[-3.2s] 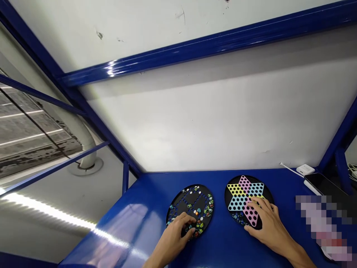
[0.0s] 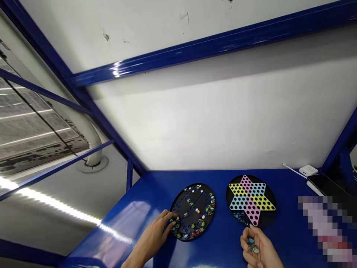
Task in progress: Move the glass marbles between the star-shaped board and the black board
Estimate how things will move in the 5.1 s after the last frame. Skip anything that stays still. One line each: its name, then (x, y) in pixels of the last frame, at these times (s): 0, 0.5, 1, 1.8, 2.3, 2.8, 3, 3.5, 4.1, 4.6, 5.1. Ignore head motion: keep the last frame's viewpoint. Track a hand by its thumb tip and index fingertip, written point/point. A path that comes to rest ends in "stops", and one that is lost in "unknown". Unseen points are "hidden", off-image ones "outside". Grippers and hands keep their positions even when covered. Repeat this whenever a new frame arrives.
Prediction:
bunch of teal glass marbles: (253, 245) (253, 245) (242, 250) (249, 250) (250, 252) (256, 242) hidden hidden hidden hidden hidden
left hand: (176, 218)/(179, 218) (176, 220)/(177, 222) (238, 246)/(242, 239) (183, 235)/(186, 233) (183, 234)/(185, 235) (247, 243)/(251, 235) (242, 239)/(245, 232) (240, 243)/(242, 239) (240, 242)/(243, 241) (238, 243)/(241, 241) (202, 222)/(206, 219)
right hand: (244, 223)/(245, 237) (245, 225)/(245, 237) (236, 224)/(238, 233) (244, 222)/(240, 235) (244, 222)/(239, 236) (247, 214)/(246, 229) (254, 201)/(260, 213) (249, 207)/(254, 213) (254, 208)/(257, 215) (254, 209)/(255, 214) (259, 203)/(260, 210)

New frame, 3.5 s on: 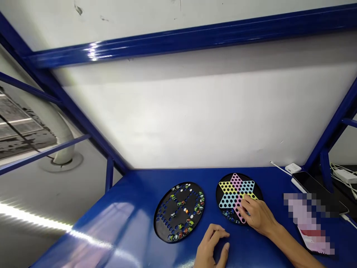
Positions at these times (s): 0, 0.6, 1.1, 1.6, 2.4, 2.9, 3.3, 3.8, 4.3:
bunch of yellow glass marbles: hidden hidden hidden hidden (232, 213) (241, 221) (242, 222) (231, 228) (227, 227)
left hand: (227, 243)/(230, 238) (227, 242)/(230, 240) (225, 242)/(228, 240) (189, 224)/(194, 220) (228, 216)/(230, 205) (173, 234)/(179, 227) (184, 229)/(188, 229) (196, 219)/(198, 219) (196, 206)/(200, 203)
right hand: (238, 206)/(242, 212) (243, 206)/(245, 213) (242, 208)/(243, 213) (247, 201)/(248, 209) (227, 201)/(223, 212) (232, 198)/(231, 212) (234, 197)/(232, 213) (223, 203)/(222, 220) (223, 206)/(219, 219)

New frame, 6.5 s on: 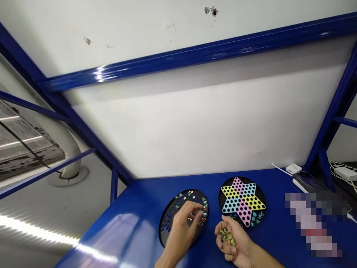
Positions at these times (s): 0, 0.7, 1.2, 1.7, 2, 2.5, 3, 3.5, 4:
bunch of yellow glass marbles: (228, 237) hidden hidden hidden hidden hidden hidden (261, 198) (261, 198)
left hand: (199, 211)/(202, 211) (225, 235)/(226, 234) (224, 236)/(226, 236) (224, 236)/(226, 237) (193, 229)/(192, 220) (200, 224)/(204, 218) (202, 219)/(203, 222) (236, 208)/(240, 205) (204, 210)/(207, 209)
right hand: (220, 215)/(216, 232) (253, 184)/(256, 191) (255, 186)/(256, 186) (254, 185)/(255, 187) (254, 187)/(258, 191) (250, 187)/(255, 191) (246, 187)/(250, 193) (234, 193)/(232, 207) unknown

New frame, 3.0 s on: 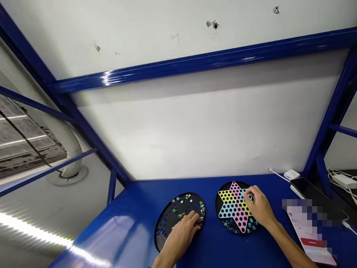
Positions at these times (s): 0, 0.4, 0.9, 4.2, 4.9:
left hand: (198, 224)/(199, 228) (232, 213)/(236, 211) (201, 215)/(203, 214) unknown
right hand: (243, 193)/(247, 198) (231, 198)/(228, 213) unknown

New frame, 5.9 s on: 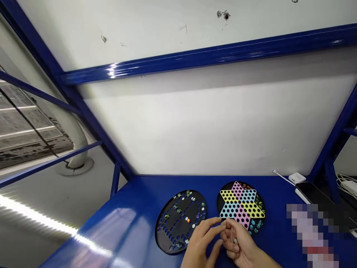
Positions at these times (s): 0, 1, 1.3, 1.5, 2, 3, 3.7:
bunch of white glass marbles: (235, 241) (236, 248) (233, 238) (232, 239) (234, 247) (232, 242) (232, 241)
left hand: (217, 237)/(222, 227) (220, 236)/(227, 235) (204, 212)/(211, 206) (192, 201)/(196, 195) (227, 236)/(233, 231) (181, 196)/(184, 197) (194, 201)/(196, 200)
right hand: (223, 214)/(221, 228) (223, 216)/(219, 238) (221, 217)/(225, 235) (223, 220)/(225, 236) (224, 219)/(223, 239) (222, 223)/(223, 239) (222, 223)/(223, 240)

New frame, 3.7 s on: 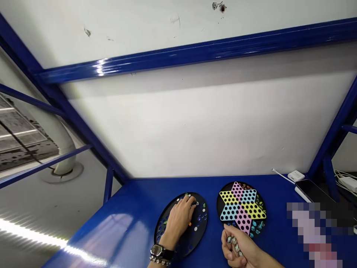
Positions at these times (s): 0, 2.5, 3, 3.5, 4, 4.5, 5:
right hand: (224, 225)/(225, 244) (220, 186)/(224, 187) (218, 186)/(222, 186) (223, 194)/(223, 191) (232, 212)/(231, 208) (231, 215)/(232, 214) (231, 215)/(232, 215)

